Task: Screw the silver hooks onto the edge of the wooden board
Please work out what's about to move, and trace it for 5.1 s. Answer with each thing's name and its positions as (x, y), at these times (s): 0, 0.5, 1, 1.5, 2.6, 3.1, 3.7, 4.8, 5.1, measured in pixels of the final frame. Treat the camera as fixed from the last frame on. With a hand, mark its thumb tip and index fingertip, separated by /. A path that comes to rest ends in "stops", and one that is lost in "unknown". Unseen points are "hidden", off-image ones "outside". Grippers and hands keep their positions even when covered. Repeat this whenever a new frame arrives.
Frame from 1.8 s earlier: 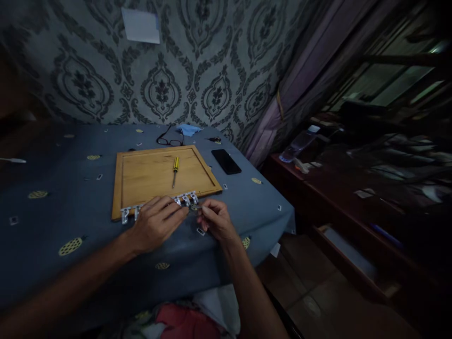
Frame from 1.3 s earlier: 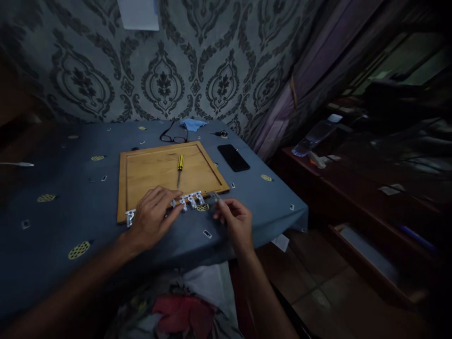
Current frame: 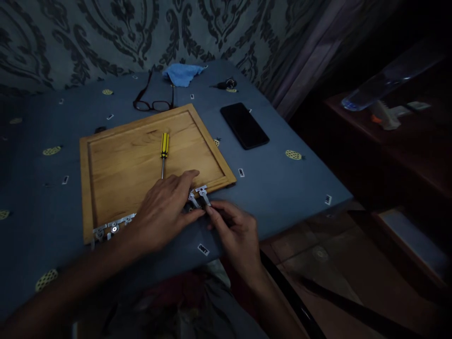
right hand: (207, 206)/(201, 207) (206, 206)/(200, 206) (206, 206)/(200, 206) (208, 207)/(200, 206) (209, 209)/(202, 206) (210, 213)/(204, 205) (212, 211)/(204, 203) stops

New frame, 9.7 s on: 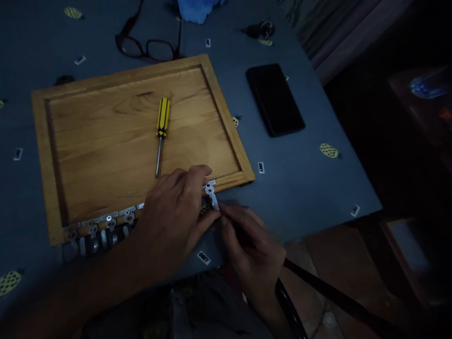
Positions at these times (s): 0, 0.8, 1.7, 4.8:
left hand: (208, 206)/(214, 176) (206, 206)/(214, 179) (207, 204)/(210, 180) (214, 206)/(205, 182)
right hand: (222, 216)/(213, 209) (222, 217)/(212, 209) (223, 214)/(214, 206) outside

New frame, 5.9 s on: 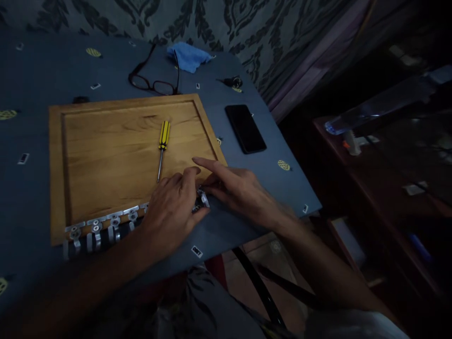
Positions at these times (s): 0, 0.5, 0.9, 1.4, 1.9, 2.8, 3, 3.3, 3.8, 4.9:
yellow and black screwdriver: (162, 147) (162, 147) (162, 147) (162, 147) (162, 147) (162, 147) (162, 147) (161, 144) (219, 94) (232, 160)
right hand: (207, 188)/(189, 161) (207, 189)/(181, 152) (200, 190)/(183, 165) (211, 192)/(200, 187) (215, 192)/(197, 191) (216, 186)/(202, 176) (197, 163)/(187, 156) (153, 133)/(169, 143) (225, 51)/(225, 83) (244, 152)/(236, 141)

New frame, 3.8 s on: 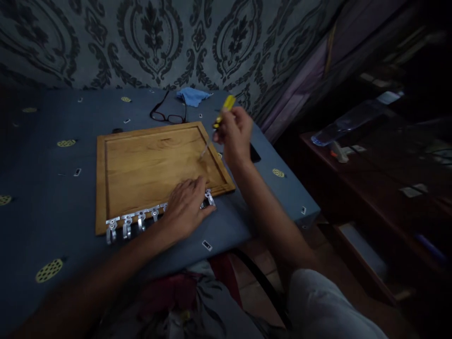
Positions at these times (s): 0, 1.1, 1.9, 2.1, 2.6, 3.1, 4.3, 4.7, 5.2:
yellow and black screwdriver: (218, 123) (230, 166) (226, 168) (224, 168) (224, 169) (233, 169) (227, 173) stops
right hand: (219, 100)/(221, 116) (236, 158)/(232, 153) (227, 160)/(224, 152) (230, 160)/(215, 157) (226, 166)/(216, 161) (231, 164)/(234, 166) (226, 171)/(224, 164) (228, 166)/(228, 163) (224, 167)/(225, 165)

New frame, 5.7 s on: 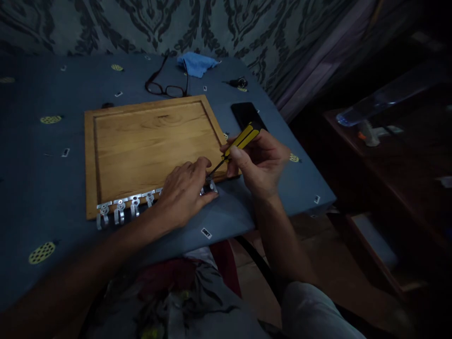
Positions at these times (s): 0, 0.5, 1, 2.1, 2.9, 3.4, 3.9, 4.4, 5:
right hand: (228, 147)/(228, 146) (227, 150)/(222, 141) (243, 141)/(236, 137) (225, 151)/(240, 150) (225, 153)/(222, 146) (232, 149)/(235, 149) (221, 151)/(234, 150) (218, 153)/(233, 158) (213, 163)/(221, 152)

